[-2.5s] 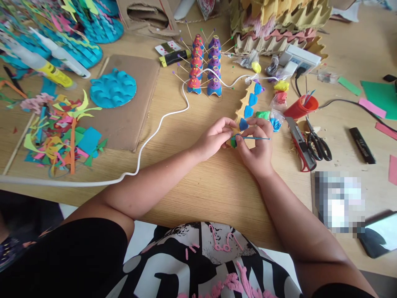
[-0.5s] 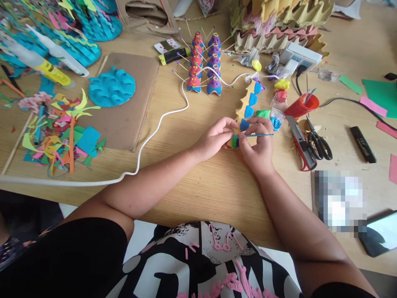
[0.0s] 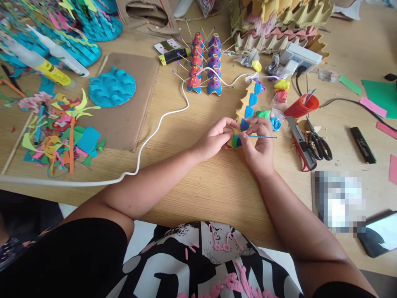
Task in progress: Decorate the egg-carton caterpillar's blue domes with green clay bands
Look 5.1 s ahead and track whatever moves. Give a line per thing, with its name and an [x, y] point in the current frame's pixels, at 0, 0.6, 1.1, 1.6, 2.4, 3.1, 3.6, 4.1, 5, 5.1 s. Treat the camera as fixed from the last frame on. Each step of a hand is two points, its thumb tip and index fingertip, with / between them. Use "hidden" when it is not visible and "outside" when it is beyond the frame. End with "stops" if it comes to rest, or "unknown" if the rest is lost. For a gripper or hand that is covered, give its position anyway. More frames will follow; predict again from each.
egg-carton strip with blue domes: [247, 111] [248, 112] [248, 112] [247, 111] [247, 112] [243, 109] [240, 104] stops
thin blue sculpting tool: [257, 137] [256, 134] [256, 134] [259, 135] [264, 134] [266, 135] [258, 136] [255, 136] stops
left hand: [235, 133]/[236, 128] [236, 134]/[237, 130] [238, 134]/[238, 130] [239, 133]/[236, 129] [237, 133]/[237, 128] [234, 124]/[228, 119] [228, 118]/[226, 116] [228, 119]/[228, 117] stops
right hand: [240, 134]/[243, 136] [241, 133]/[246, 136] [241, 133]/[246, 136] [243, 132]/[247, 135] [250, 129]/[250, 133] [253, 130]/[253, 134] [242, 133]/[245, 136] stops

